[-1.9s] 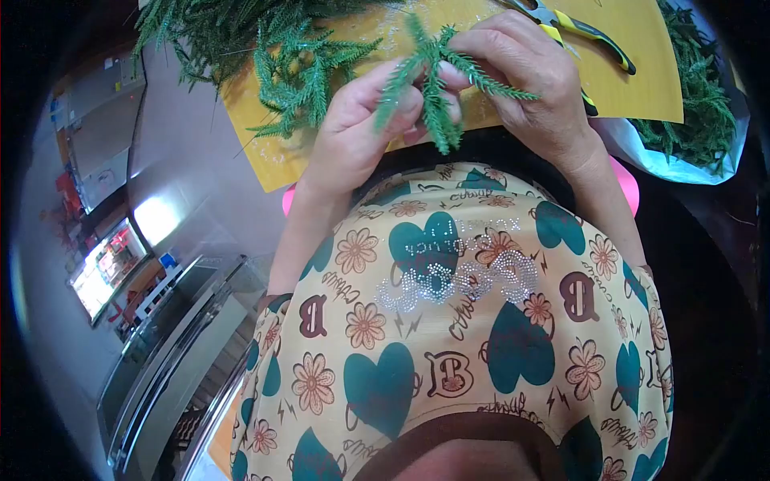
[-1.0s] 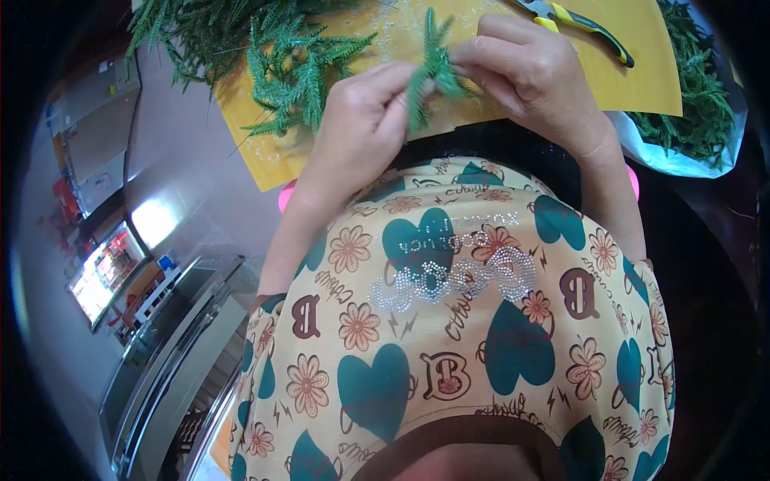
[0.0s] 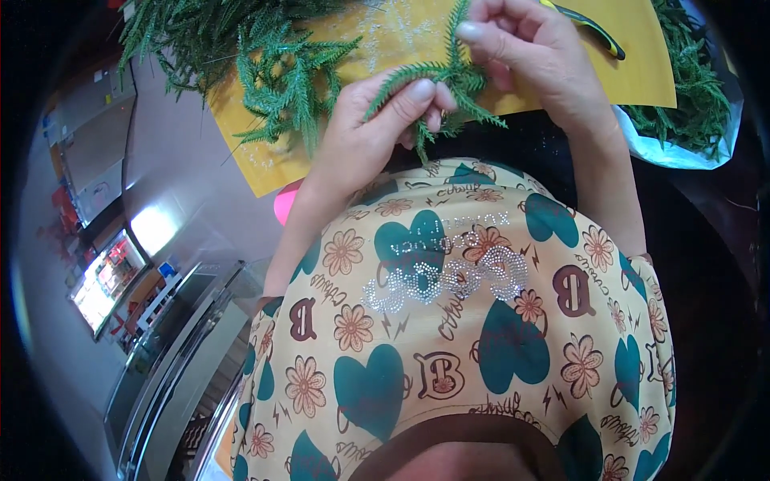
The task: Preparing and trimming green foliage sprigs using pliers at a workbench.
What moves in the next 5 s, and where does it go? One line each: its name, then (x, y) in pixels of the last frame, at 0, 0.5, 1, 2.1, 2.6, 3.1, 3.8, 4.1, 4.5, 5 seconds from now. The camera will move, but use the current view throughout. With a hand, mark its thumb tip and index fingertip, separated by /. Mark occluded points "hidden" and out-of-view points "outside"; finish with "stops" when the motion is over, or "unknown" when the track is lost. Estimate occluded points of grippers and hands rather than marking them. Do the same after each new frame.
yellow and black needle-nose pliers: (565, 17) (565, 17) (526, 5) (527, 14) (462, 57) (455, 54) (450, 58) (464, 31) (458, 31) (461, 22)
green foliage sprig: (452, 75) (296, 54) (308, 45) (333, 25) (335, 18) (339, 18) (344, 21) (345, 15) (360, 21) (375, 20)
left hand: (431, 87)/(446, 102) (253, 42)/(298, 33) (247, 49)/(282, 34) (315, 31)/(357, 30) (326, 31)/(360, 29) (339, 34)/(359, 30) (319, 37)/(351, 31) (344, 39)/(363, 30) (373, 49)/(377, 42) (385, 51)/(385, 46)
right hand: (479, 15)/(485, 18) (512, 3)/outside (521, 24)/(543, 8) (537, 41)/(549, 42) (500, 107)/(516, 80) (493, 88)/(510, 72) (487, 95)/(505, 82) (491, 75)/(508, 66) (487, 76)/(500, 66) (485, 66)/(498, 53)

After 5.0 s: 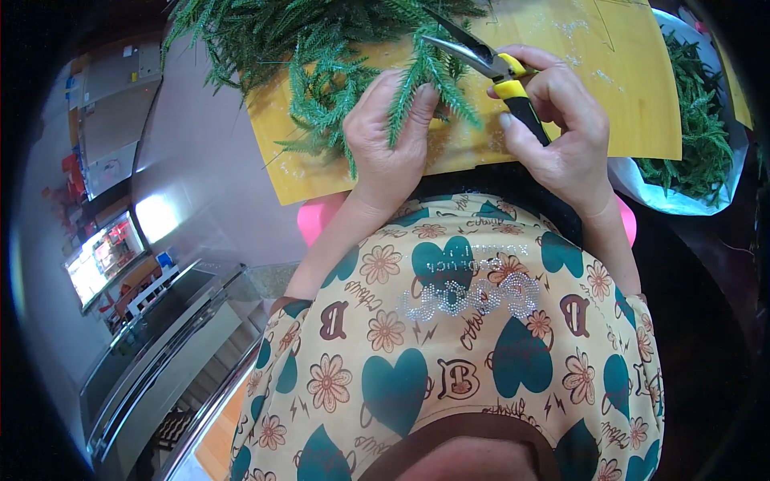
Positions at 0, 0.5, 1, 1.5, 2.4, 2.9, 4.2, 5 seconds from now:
yellow and black needle-nose pliers: (508, 77) (504, 81) (491, 92) (491, 93) (506, 82) (510, 89) (500, 95) (499, 101)
green foliage sprig: (428, 58) (431, 64) (449, 88) (454, 89) (466, 89) (471, 95) stops
left hand: (433, 89)/(434, 84) (436, 93)/(431, 84) (432, 119)/(438, 93) (441, 122)/(442, 93) (449, 117)/(453, 99) (455, 118)/(463, 105) (459, 124)/(472, 111) (455, 126)/(468, 111)
right hand: (518, 115)/(531, 105) (514, 114)/(530, 108) (502, 121)/(507, 100) (493, 118)/(500, 92) (532, 92)/(525, 39) (525, 92)/(529, 45) (507, 68)/(510, 32) (507, 110)/(507, 70)

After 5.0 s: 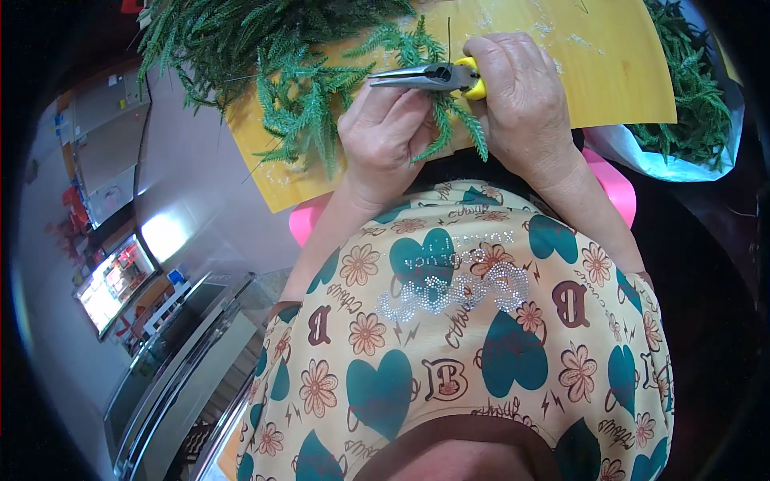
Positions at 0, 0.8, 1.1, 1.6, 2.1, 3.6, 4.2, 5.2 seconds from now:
yellow and black needle-nose pliers: (467, 78) (486, 67) (584, 26) (565, 27) (562, 34) (499, 6) (521, 39) (501, 55)
green foliage sprig: (436, 79) (447, 89) (403, 64) (406, 47) (450, 31) hidden hidden hidden
left hand: (425, 111)/(433, 93) (439, 88)/(462, 117) (384, 66)/(422, 86) (405, 66)/(422, 55) (431, 75)/(435, 49) unknown
right hand: (478, 86)/(467, 44) (467, 71)/(486, 39) (544, 0)/(533, 3) (553, 10)/(510, 9) (552, 17)/(511, 15) (507, 35)/(469, 40) (489, 34)/(470, 51) (475, 57)/(461, 60)

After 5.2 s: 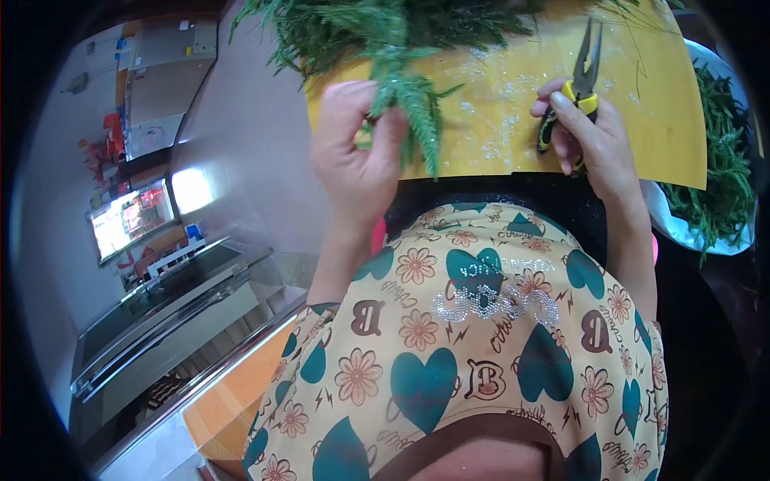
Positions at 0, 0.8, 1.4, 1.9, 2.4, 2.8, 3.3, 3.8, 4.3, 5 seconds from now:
yellow and black needle-nose pliers: (577, 101) (548, 117) (562, 113) (563, 106) (542, 113) (541, 115) (544, 119) (569, 123) (639, 87) (607, 81)
green foliage sprig: (395, 79) (487, 113) (464, 63) (490, 77) (517, 90) (514, 88) (517, 95) (546, 129) (501, 68) (525, 32)
left hand: (394, 106)/(385, 101) (483, 113)/(501, 116) (468, 121)/(456, 101) (484, 135)/(477, 111) (505, 143)/(510, 118) (505, 151)/(508, 122) (506, 144)/(510, 118) (547, 165)/(547, 140) (502, 118)/(499, 105) (524, 81)/(530, 72)
right hand: (559, 97)/(544, 97) (528, 128)/(508, 111) (565, 112)/(555, 76) (575, 115)/(562, 70) (550, 116)/(547, 76) (549, 116)/(548, 76) (546, 111)/(553, 92) (566, 119)/(570, 98) (633, 58)/(607, 55) (610, 66)/(577, 52)

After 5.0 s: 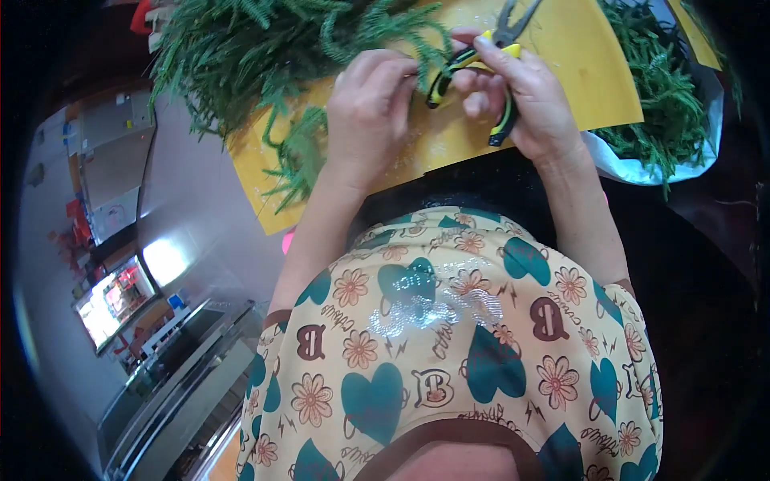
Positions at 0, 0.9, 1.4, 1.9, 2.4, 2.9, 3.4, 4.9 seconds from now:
yellow and black needle-nose pliers: (496, 51) (516, 48) (509, 49) (506, 52) (483, 74) (453, 110) (440, 137) (441, 123)
green foliage sprig: (397, 34) (415, 53) stops
green foliage sprig: hidden (303, 142) (310, 148) (300, 152) (291, 146) (281, 147) (320, 133) (329, 140)
left hand: (412, 82)/(413, 72) (328, 158)/(311, 154) (313, 147)/(299, 147) (286, 184)/(287, 179) (293, 155)/(286, 163) (308, 173)/(289, 172) (343, 171)/(319, 146) (350, 169)/(322, 169)
right hand: (492, 34)/(458, 33) (520, 39)/(469, 29) (512, 44)/(462, 35) (506, 45)/(462, 37) (474, 70)/(441, 62) (434, 121)/(416, 105) (421, 158)/(412, 141) (450, 126)/(414, 94)

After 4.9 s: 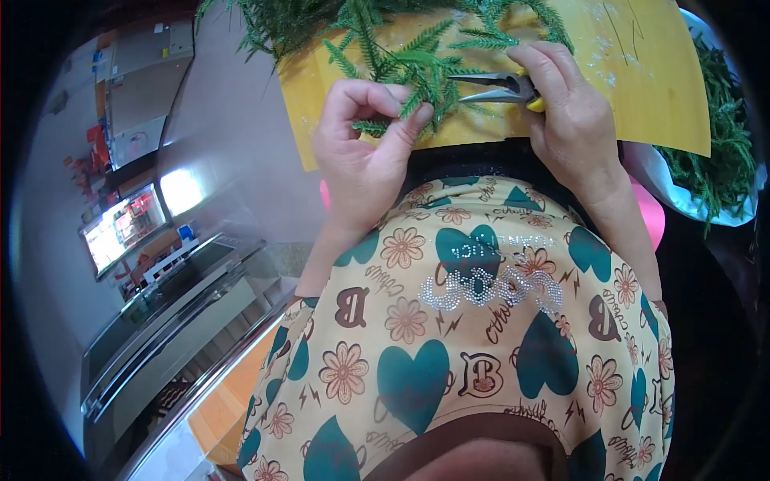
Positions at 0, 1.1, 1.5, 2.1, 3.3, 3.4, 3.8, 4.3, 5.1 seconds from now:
yellow and black needle-nose pliers: (532, 91) (519, 79) (521, 82) (521, 76) (533, 90) (535, 84) (566, 58) (592, 51) (616, 60)
green foliage sprig: (411, 75) (468, 63) (463, 58) (470, 54) (497, 55) (500, 49) (503, 41) outside hidden
left hand: (427, 111)/(397, 103) (479, 105)/(484, 112) (476, 104)/(484, 112) (484, 103)/(490, 106) (504, 115)/(491, 108) (508, 113)/(487, 100) (491, 82)/(470, 56) (452, 15)/(458, 4) (435, 101)/(424, 89)
right hand: (537, 97)/(513, 53) (529, 90)/(521, 41) (538, 89)/(524, 41) (534, 84)/(525, 41) (536, 89)/(537, 67) (530, 89)/(535, 66) (536, 57)/(541, 51) (572, 33)/(569, 38) (613, 63)/(573, 30)

